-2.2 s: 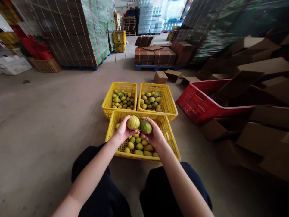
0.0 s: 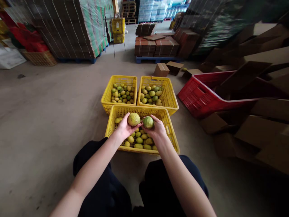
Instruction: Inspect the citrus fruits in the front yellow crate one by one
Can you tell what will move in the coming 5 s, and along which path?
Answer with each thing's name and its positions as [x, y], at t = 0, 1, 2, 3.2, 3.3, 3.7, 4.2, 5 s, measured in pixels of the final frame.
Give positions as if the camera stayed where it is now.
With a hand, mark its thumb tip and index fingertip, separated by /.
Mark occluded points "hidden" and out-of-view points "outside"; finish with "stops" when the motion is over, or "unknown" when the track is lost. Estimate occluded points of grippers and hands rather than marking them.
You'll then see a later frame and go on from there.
large yellow-green citrus fruit: [134, 119] [135, 119] [133, 115] [128, 117] [128, 118] [132, 123] [139, 129] [148, 118]
smaller green citrus fruit: [148, 122] [150, 122] [145, 117] [146, 117] [147, 116] [141, 116] [135, 116] [130, 119]
left hand: [130, 113]/[137, 116] [131, 114]/[139, 116] [129, 109]/[138, 112] [126, 107]/[133, 109] [126, 110]/[131, 110] [130, 114]/[135, 113] [130, 109]/[136, 109] [127, 112]/[133, 113]
right hand: [149, 116]/[149, 116] [150, 117]/[147, 115] [148, 109]/[142, 117] [144, 116]/[145, 108] [144, 115]/[145, 108] [134, 122]/[133, 113] [131, 134]/[140, 119] [151, 112]/[147, 113]

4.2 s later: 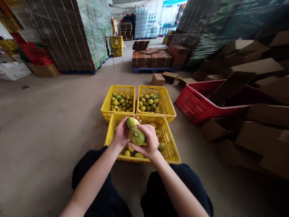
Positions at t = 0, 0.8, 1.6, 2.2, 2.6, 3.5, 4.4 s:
large yellow-green citrus fruit: [137, 136] [146, 126] [146, 127] [144, 124] [144, 125] [149, 120] [147, 120]
left hand: [128, 117]/[134, 117] [126, 120]/[132, 121] [127, 121]/[133, 121] [127, 119]/[132, 120] [128, 118]/[133, 121] [140, 128]/[135, 115] [137, 125]/[132, 115]
right hand: [130, 141]/[137, 127] [148, 119]/[144, 121] [148, 121]/[145, 122] [148, 121]/[144, 120] [146, 122]/[141, 121] [144, 125]/[150, 114] [141, 126]/[149, 115]

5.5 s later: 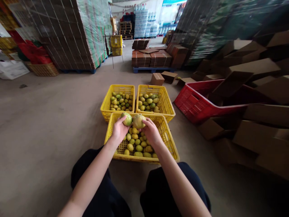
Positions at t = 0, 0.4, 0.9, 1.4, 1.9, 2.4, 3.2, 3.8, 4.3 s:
large yellow-green citrus fruit: [139, 121] [139, 122] [140, 125] [144, 124] [143, 128] [145, 127] [142, 129] stops
left hand: [127, 115]/[127, 114] [124, 113]/[129, 113] [133, 119]/[130, 117] [125, 116]/[131, 115] [125, 117]/[131, 118] [126, 116]/[130, 120] [123, 116]/[123, 119] [122, 117]/[128, 119] [123, 116]/[128, 118]
right hand: [143, 120]/[142, 119] [145, 119]/[141, 115] [137, 122]/[139, 122] [147, 118]/[146, 119] [146, 119]/[141, 121] [148, 122]/[143, 123] [145, 122]/[143, 124] stops

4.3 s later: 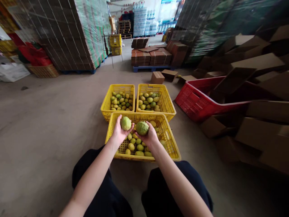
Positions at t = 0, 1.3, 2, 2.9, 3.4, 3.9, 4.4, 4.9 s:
left hand: [122, 116]/[127, 118] [124, 121]/[129, 119] [121, 120]/[124, 120] [122, 122]/[126, 119] [122, 120]/[125, 119] [121, 120]/[124, 120] [123, 117]/[124, 119] [119, 119]/[123, 120]

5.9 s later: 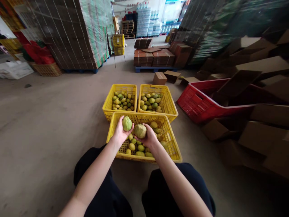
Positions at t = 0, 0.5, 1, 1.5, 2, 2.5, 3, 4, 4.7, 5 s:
large yellow-green citrus fruit: [140, 131] [140, 130] [144, 126] [145, 124] [145, 121] [147, 121] [147, 121] [154, 125] [150, 128] [149, 125]
smaller green citrus fruit: [127, 124] [127, 123] [129, 123] [131, 120] [130, 119] [134, 120] [134, 121] [128, 122] [128, 124] [129, 122]
left hand: [124, 116]/[127, 119] [126, 119]/[132, 119] [129, 116]/[132, 116] [127, 116]/[133, 116] [132, 117]/[129, 114] [140, 124]/[135, 114] [140, 125]/[137, 116] [126, 115]/[133, 114] [126, 119]/[129, 114] [125, 118]/[129, 115]
right hand: [142, 124]/[139, 126] [141, 123]/[137, 125] [144, 121]/[142, 121] [148, 120]/[141, 121] [146, 118]/[146, 118] [142, 125]/[148, 115] [143, 125]/[148, 115] [158, 116]/[147, 118] [154, 120]/[150, 118] [154, 120]/[150, 118]

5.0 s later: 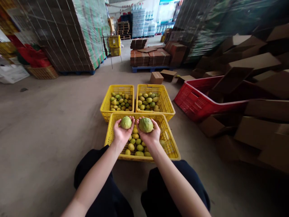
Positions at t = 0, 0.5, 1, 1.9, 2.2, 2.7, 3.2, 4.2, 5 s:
large yellow-green citrus fruit: [146, 125] [144, 122] [144, 122] [146, 119] [147, 120] [144, 122] [147, 119] [147, 126] [144, 126]
smaller green citrus fruit: [126, 122] [127, 121] [127, 121] [130, 119] [130, 119] [132, 120] [129, 116] [122, 125] [127, 124]
left hand: [122, 119]/[126, 115] [123, 118]/[129, 117] [124, 119]/[129, 117] [136, 121]/[130, 112] [135, 121]/[130, 112] [134, 122]/[134, 113] [127, 116]/[127, 111] [119, 118]/[121, 116] [124, 118]/[127, 113]
right hand: [150, 119]/[146, 117] [150, 119]/[143, 118] [149, 119]/[143, 118] [141, 122]/[150, 112] [141, 121]/[150, 112] [141, 124]/[145, 115] [148, 117]/[150, 116] [151, 119]/[146, 117] [149, 120]/[146, 116]

